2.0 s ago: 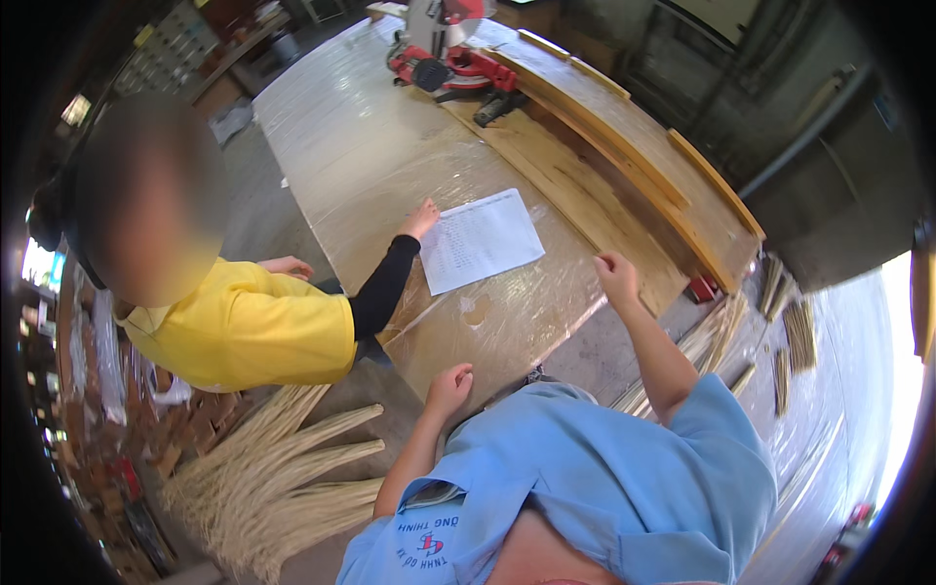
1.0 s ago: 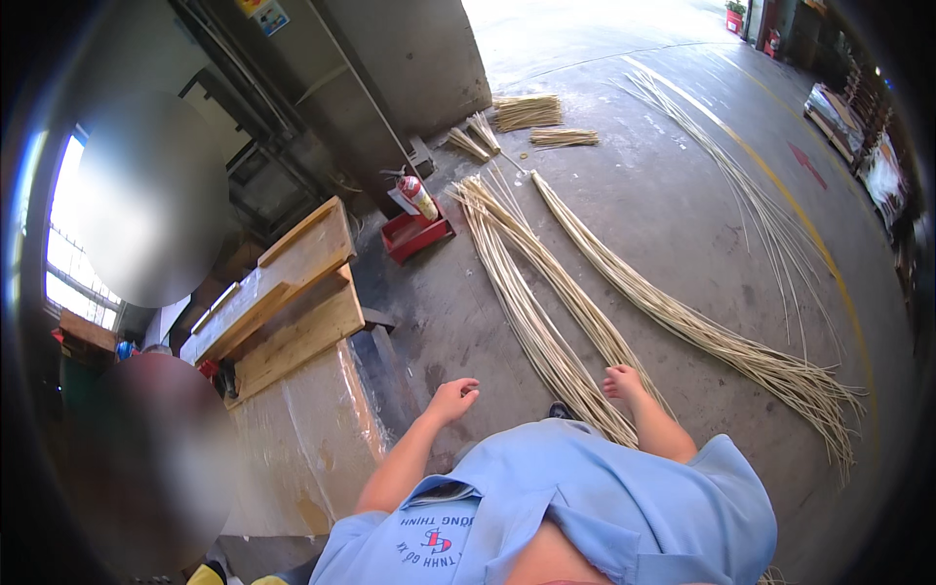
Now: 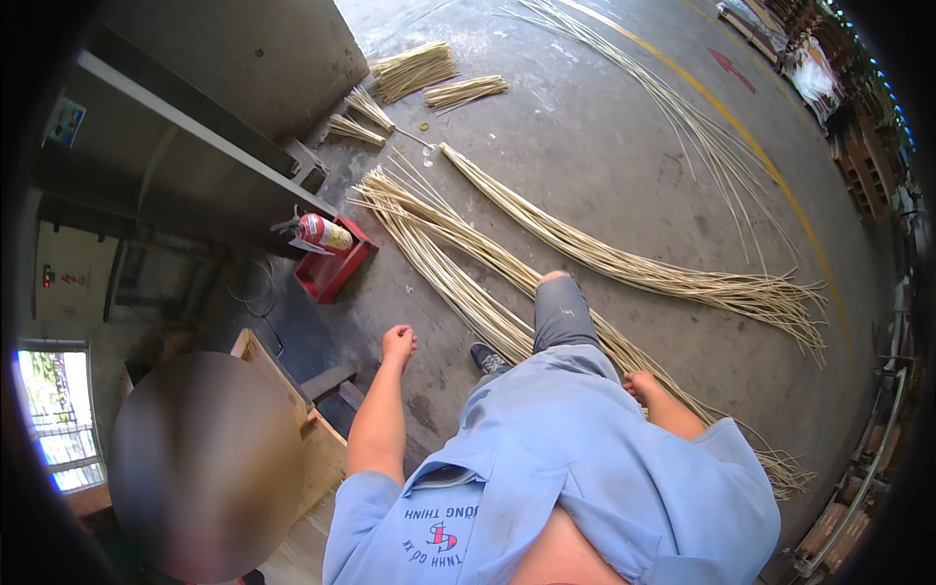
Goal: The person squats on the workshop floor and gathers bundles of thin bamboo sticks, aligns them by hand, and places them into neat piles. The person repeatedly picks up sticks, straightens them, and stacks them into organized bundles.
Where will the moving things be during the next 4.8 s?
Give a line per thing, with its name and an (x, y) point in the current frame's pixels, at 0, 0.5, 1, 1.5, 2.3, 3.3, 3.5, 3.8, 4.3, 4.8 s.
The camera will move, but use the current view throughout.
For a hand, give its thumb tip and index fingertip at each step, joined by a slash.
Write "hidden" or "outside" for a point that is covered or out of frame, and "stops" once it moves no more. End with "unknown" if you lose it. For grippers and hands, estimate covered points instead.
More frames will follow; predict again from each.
left hand: (413, 323)/(416, 321) (439, 273)/(439, 278) (453, 203)/(454, 206) (426, 201)/(431, 203) (409, 197)/(413, 200) (485, 111)/(449, 115) (483, 110)/(448, 115) (484, 114)/(447, 116) (438, 119)/(421, 131) (434, 104)/(429, 116)
right hand: (622, 371)/(623, 375) (608, 234)/(610, 242) (584, 130)/(587, 136) (516, 106)/(520, 111) (504, 101)/(511, 106) (473, 60)/(450, 62) (444, 66)/(423, 73) (428, 76)/(407, 87) (458, 49)/(436, 57) (488, 50)/(466, 49)

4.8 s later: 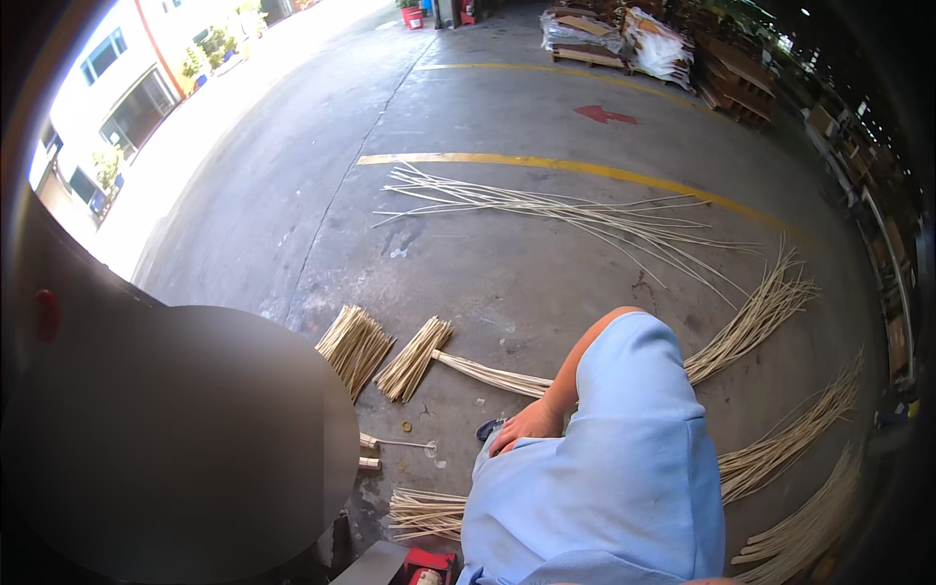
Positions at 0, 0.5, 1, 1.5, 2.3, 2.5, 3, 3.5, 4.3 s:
slim bundle of long bamboo sticks: (439, 506) (439, 506) (439, 506) (439, 506) (447, 508) (444, 496) (449, 482) (453, 481) (474, 491)
left hand: (475, 501)/(468, 502) (515, 508)/(522, 520) (575, 475)/(585, 476) (573, 478)/(580, 479) (474, 500)/(477, 501) (468, 485)/(472, 484) (470, 478)/(462, 490) (463, 516)/(449, 533) (466, 527)/(460, 536)
right hand: (529, 461)/(493, 463) (502, 415)/(505, 406) (530, 409)/(534, 399) (469, 442)/(472, 431) (440, 495)/(447, 490) (439, 494)/(445, 491) (446, 481)/(446, 478) (445, 485)/(446, 481) (467, 512)/(463, 515)

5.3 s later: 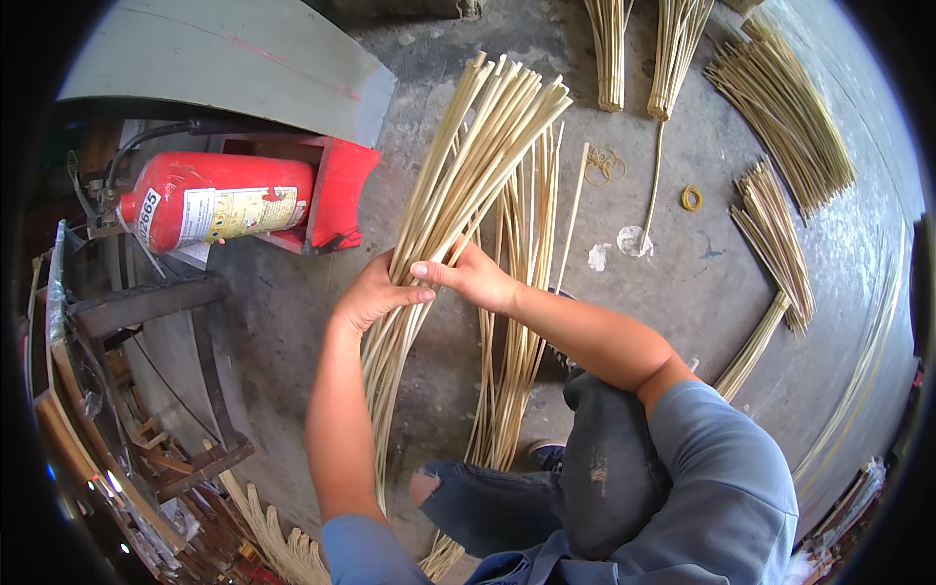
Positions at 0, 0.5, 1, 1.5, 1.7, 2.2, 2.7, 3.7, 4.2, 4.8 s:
thick bundle of long bamboo sticks: (412, 278) (437, 279) (446, 277) (457, 274) (460, 272) (456, 274) (464, 274) stops
left hand: (432, 289)/(429, 256) (444, 291)/(445, 269) (447, 291)/(446, 268) (444, 287)/(445, 269) (444, 289)/(446, 270) (442, 293)/(443, 269) (446, 295)/(445, 271) (451, 289)/(454, 266) stops
right hand: (415, 265)/(409, 243) (477, 251)/(480, 237) (496, 246)/(497, 235) (527, 218)/(510, 212) (531, 215)/(517, 204) (551, 199)/(531, 186) (574, 202)/(544, 205) (565, 207)/(530, 203) (579, 208)/(535, 209) (532, 223)/(528, 224)

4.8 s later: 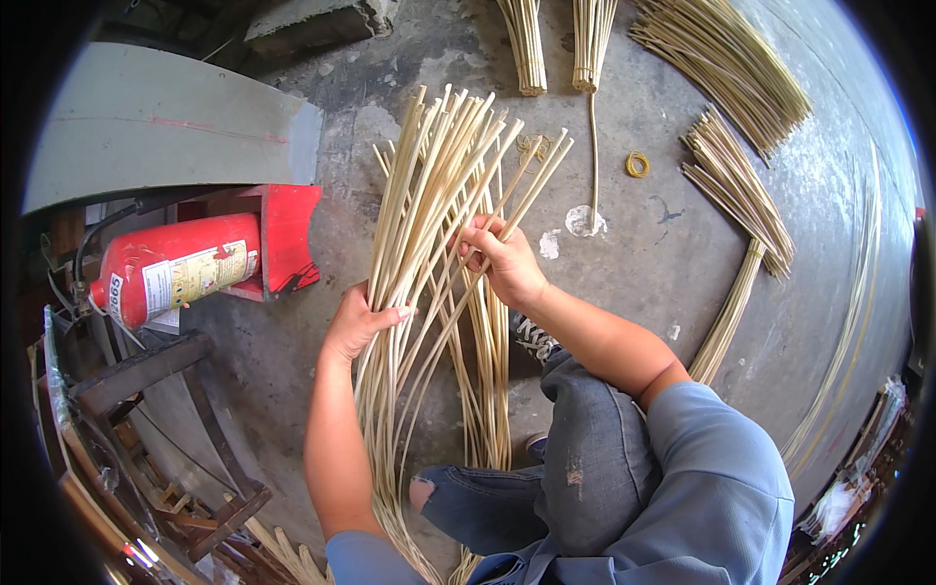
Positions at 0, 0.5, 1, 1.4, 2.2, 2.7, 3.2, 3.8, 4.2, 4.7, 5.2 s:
thick bundle of long bamboo sticks: (392, 300) (398, 301) (401, 299) (400, 301) (407, 301) (403, 308) (404, 311) (406, 314) (412, 315) stops
right hand: (464, 229)/(463, 230) (443, 240)/(446, 240) (458, 239)/(449, 234) (476, 233)/(452, 235) (445, 242)/(444, 235) (437, 244)/(448, 242) (453, 237)/(460, 239) (460, 233)/(456, 231) (472, 225)/(452, 223) (443, 242)/(447, 232) (451, 239)/(449, 232)

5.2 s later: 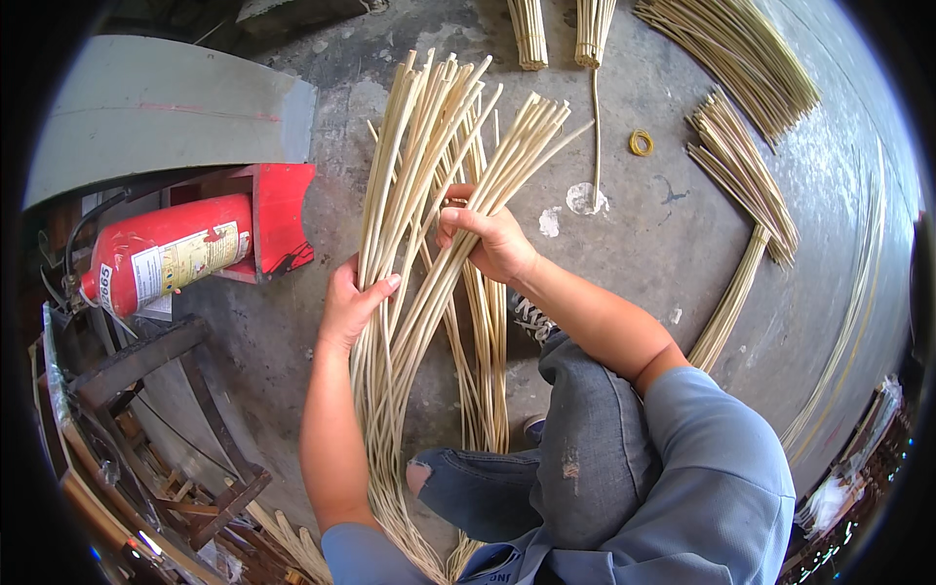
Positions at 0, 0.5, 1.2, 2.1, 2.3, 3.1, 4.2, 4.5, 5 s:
right hand: (447, 215)/(446, 207) (439, 217)/(436, 209) (439, 218)/(439, 208) (443, 218)/(434, 209) (446, 213)/(441, 211) (472, 197)/(442, 203) (441, 210)/(434, 193) (449, 208)/(445, 192) (448, 208)/(438, 184)

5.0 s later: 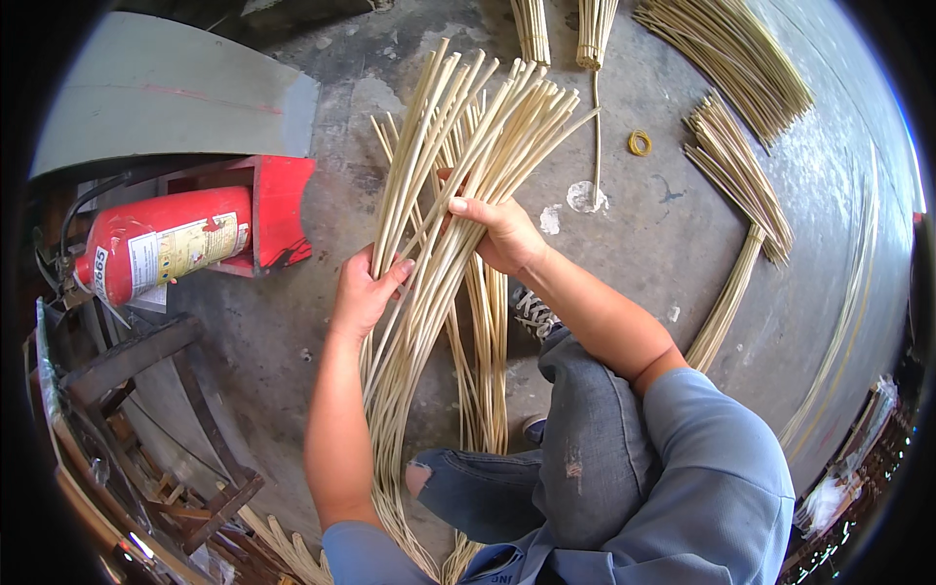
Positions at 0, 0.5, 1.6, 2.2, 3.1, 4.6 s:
thick bundle of long bamboo sticks: (430, 287) (433, 285) (437, 281) (438, 281) (439, 278) (359, 243)
left hand: (409, 260)/(402, 260) (405, 256)/(400, 257) (416, 253)/(416, 250) (394, 252)/(392, 258) (390, 247)/(395, 254) (378, 238)/(324, 209)
right hand: (454, 199)/(442, 177) (459, 199)/(455, 193) (457, 195)/(448, 188) (465, 200)/(451, 197) (481, 199)/(448, 196) (362, 161)/(361, 164)

